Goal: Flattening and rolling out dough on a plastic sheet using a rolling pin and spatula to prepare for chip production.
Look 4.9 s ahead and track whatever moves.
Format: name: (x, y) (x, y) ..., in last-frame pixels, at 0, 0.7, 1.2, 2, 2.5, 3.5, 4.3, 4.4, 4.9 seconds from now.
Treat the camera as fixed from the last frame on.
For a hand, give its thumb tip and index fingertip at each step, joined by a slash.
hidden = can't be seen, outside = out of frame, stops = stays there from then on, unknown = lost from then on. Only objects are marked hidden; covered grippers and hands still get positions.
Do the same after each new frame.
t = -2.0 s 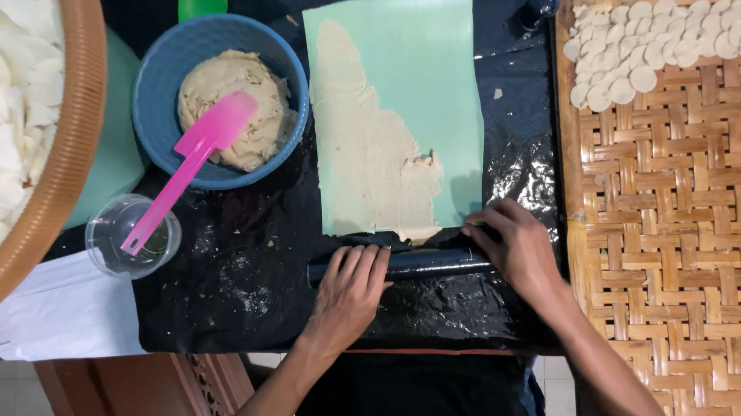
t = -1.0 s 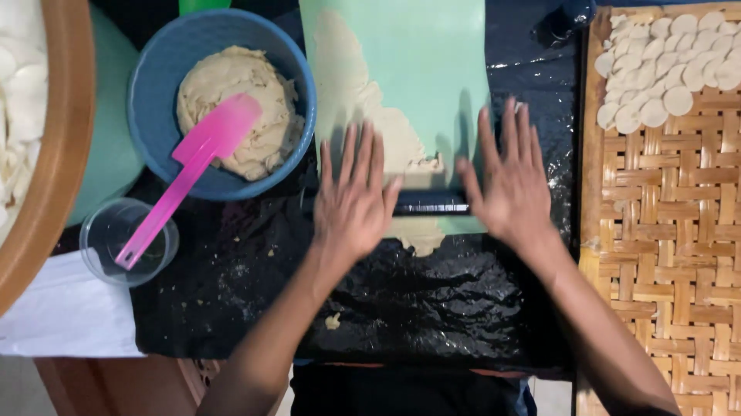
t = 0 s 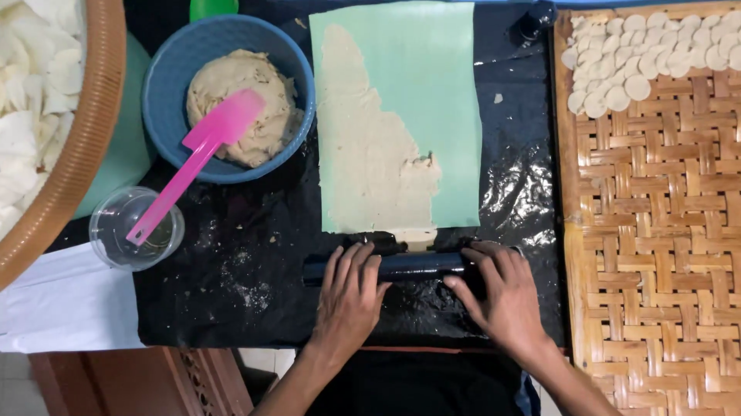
pink spatula: (199, 157) (199, 157) (195, 152) (360, 232) (360, 226) (338, 239) (341, 237) (326, 244) (365, 246)
green plastic sheet with flattened dough: (397, 118) (397, 118) (397, 118) (382, 112) stops
small dough scrap: (417, 239) (417, 239) (417, 239) (417, 239) (417, 239) (417, 239) (417, 239) (417, 239) (433, 233)
left hand: (386, 284)/(376, 255) (391, 287)/(379, 252) (220, 157)/(200, 135) (378, 231)/(369, 231) (379, 227)/(372, 222) (357, 238)/(351, 234) (362, 242)/(353, 237) (356, 236)/(344, 236) (396, 236)/(370, 254)
right hand: (451, 277)/(470, 247) (453, 238)/(461, 231) (447, 245)/(454, 224) (446, 233)/(450, 205) (445, 234)/(447, 204) (447, 238)/(447, 204) (449, 239)/(449, 204) (449, 240)/(451, 201) (465, 256)/(475, 220)

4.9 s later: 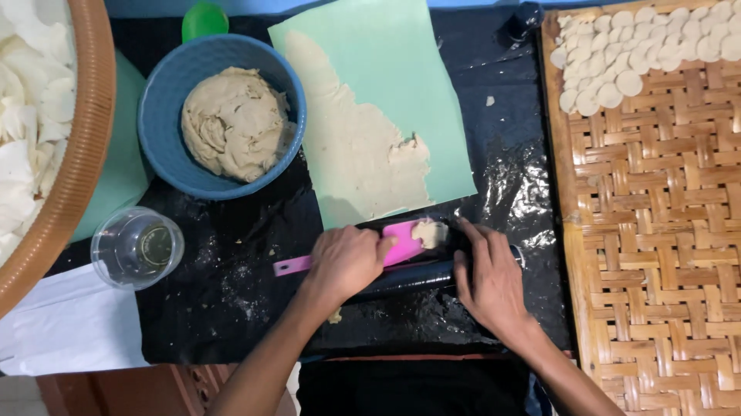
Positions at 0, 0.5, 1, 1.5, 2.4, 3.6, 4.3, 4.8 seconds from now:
black rolling pin: (417, 276) (421, 280) (420, 281) (417, 263) (348, 250) (412, 203) (414, 235) (416, 196)
pink spatula: (361, 251) (360, 211) (380, 230) (263, 228) (274, 237) stops
green plastic sheet with flattened dough: (375, 111) (375, 111) (375, 111) (375, 111) (390, 143) (395, 156) stops
small dough scrap: (426, 233) (423, 159) (421, 192) stops
left hand: (391, 239)/(366, 258) (380, 205)/(371, 202) (382, 238)/(373, 201) (277, 243)/(265, 207) (346, 271)/(318, 236) (410, 197)/(387, 153) (405, 257)/(390, 213) (414, 174)/(387, 131)
right hand: (460, 255)/(467, 219) (473, 256)/(482, 224) (460, 260)/(471, 232) (461, 276)/(472, 233) (470, 231)/(478, 218) (451, 184)/(461, 149) (454, 246)/(473, 205) (450, 167)/(466, 131)

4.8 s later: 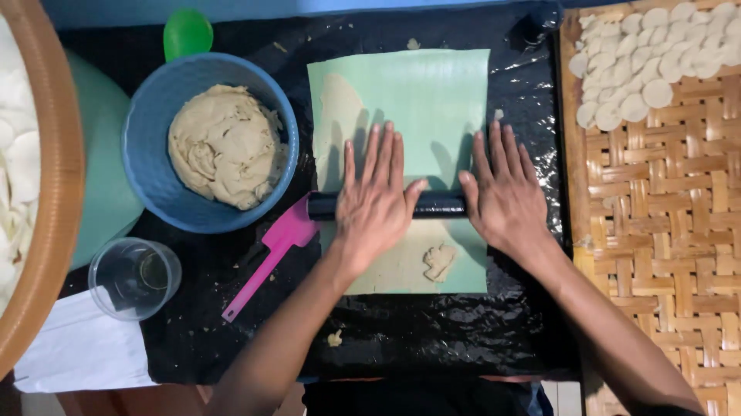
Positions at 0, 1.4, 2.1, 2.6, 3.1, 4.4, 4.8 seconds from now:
black rolling pin: (425, 206) (440, 167) (442, 272) (450, 249) (446, 262) (449, 251) (455, 220)
left hand: (423, 182)/(393, 133) (428, 157)/(412, 130) (414, 289)/(413, 252) (436, 224)/(415, 176) (428, 272)/(407, 219) (421, 265)/(409, 222) (442, 193)/(416, 145)
right hand: (464, 174)/(482, 131) (514, 77)/(539, 51) (480, 276)/(490, 247) (477, 217)/(494, 176) (474, 245)/(503, 205) (453, 266)/(475, 218) (462, 192)/(479, 149)

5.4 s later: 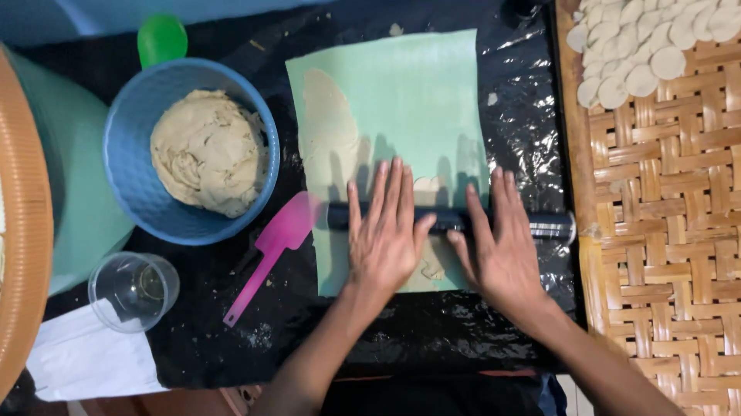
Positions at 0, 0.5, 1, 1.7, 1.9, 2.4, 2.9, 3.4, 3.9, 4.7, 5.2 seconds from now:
black rolling pin: (449, 221) (453, 163) (454, 160) (438, 209) (436, 205) (440, 202) (435, 217) (436, 248) (439, 269) (445, 298) (450, 292)
pink spatula: (270, 257) (270, 257) (270, 257) (270, 257) (270, 257) (270, 257) (270, 257) (270, 257) (270, 257) (264, 245) (359, 280)
green plastic sheet with flattened dough: (393, 163) (393, 163) (393, 163) (393, 163) (393, 163) (393, 163) (393, 163) (393, 163) (393, 163) (393, 163) (373, 145)
left hand: (432, 216)/(403, 168) (441, 88)/(404, 29) (431, 177)/(430, 139) (419, 227)/(411, 192) (419, 224)/(411, 188) (431, 206)/(400, 157) (419, 196)/(393, 141) (420, 267)/(398, 215) (410, 315)/(407, 271) (263, 256)/(251, 238) (356, 281)/(349, 260)
right hand: (449, 231)/(472, 182) (455, 108)/(483, 56) (492, 92)/(504, 95) (493, 161)/(500, 155) (494, 160)/(498, 157) (492, 159)/(491, 148) (492, 172)/(500, 167) (474, 257)/(505, 214) (498, 316)/(505, 271) (467, 287)/(471, 268) (469, 267)/(481, 230)

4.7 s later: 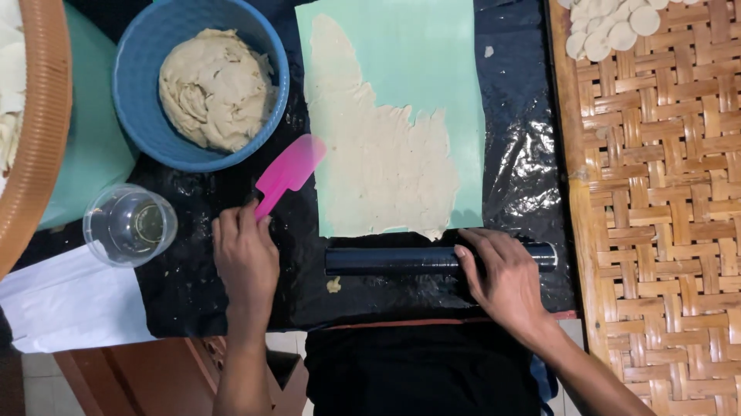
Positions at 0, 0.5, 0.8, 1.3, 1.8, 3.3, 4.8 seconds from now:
pink spatula: (266, 205) (363, 230) (389, 226) (393, 230) (360, 237) (356, 264) (339, 259)
green plastic sheet with flattened dough: (396, 113) (382, 99) (383, 105) (386, 103) (379, 102) (379, 102) (425, 128)
small dough scrap: hidden hidden (463, 202) (463, 202) (450, 205) (447, 117) (474, 164)
left hand: (263, 220)/(251, 201) (356, 240)/(350, 220) (390, 229)/(380, 225) (398, 231)/(384, 235) (371, 237)/(357, 247) (365, 255)/(351, 259) (364, 255)/(331, 254)
right hand: (461, 249)/(465, 232) (463, 228)/(475, 194) (463, 226)/(471, 191) (467, 228)/(476, 187) (459, 216)/(465, 200) (457, 109)/(453, 92) (520, 207)/(519, 193)

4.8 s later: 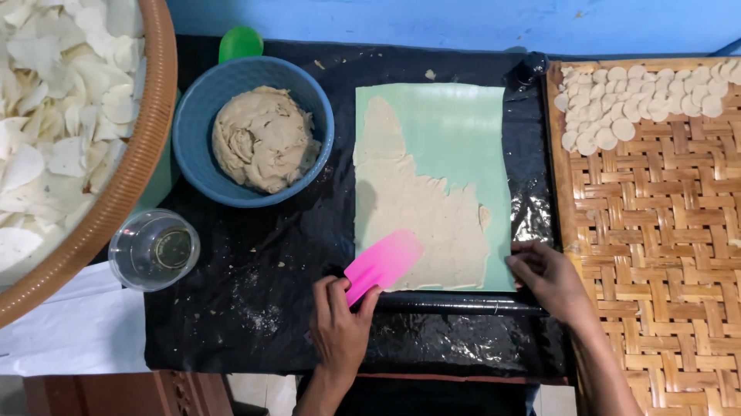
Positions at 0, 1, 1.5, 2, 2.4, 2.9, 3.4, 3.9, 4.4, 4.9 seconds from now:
black rolling pin: (454, 304) (445, 298) (447, 322) (479, 181) (474, 202) (474, 202) (474, 202) (475, 203) (467, 187) (456, 161)
pink spatula: (360, 285) (256, 221) (218, 193) (229, 183) (233, 166) (244, 167) (263, 163) (289, 180) (424, 248) (436, 239)
dollop of dough: hidden hidden hidden hidden hidden hidden hidden (338, 120) (495, 247) (502, 266)
left hand: (377, 288)/(347, 284) (258, 227)/(251, 228) (227, 182)/(215, 186) (240, 171)/(243, 181) (248, 145)/(254, 156) (264, 147)/(262, 158) (281, 133)/(280, 149) (294, 162)/(293, 175) (421, 255)/(438, 242) (429, 247)/(469, 240)
right hand: (511, 261)/(510, 250) (431, 319)/(429, 284) (406, 334)/(392, 289) (418, 185)/(430, 150) (331, 150)/(347, 114) (324, 148)/(334, 106) (320, 149)/(330, 105) (378, 184)/(379, 149) (499, 201)/(503, 164) (485, 178)/(488, 155)

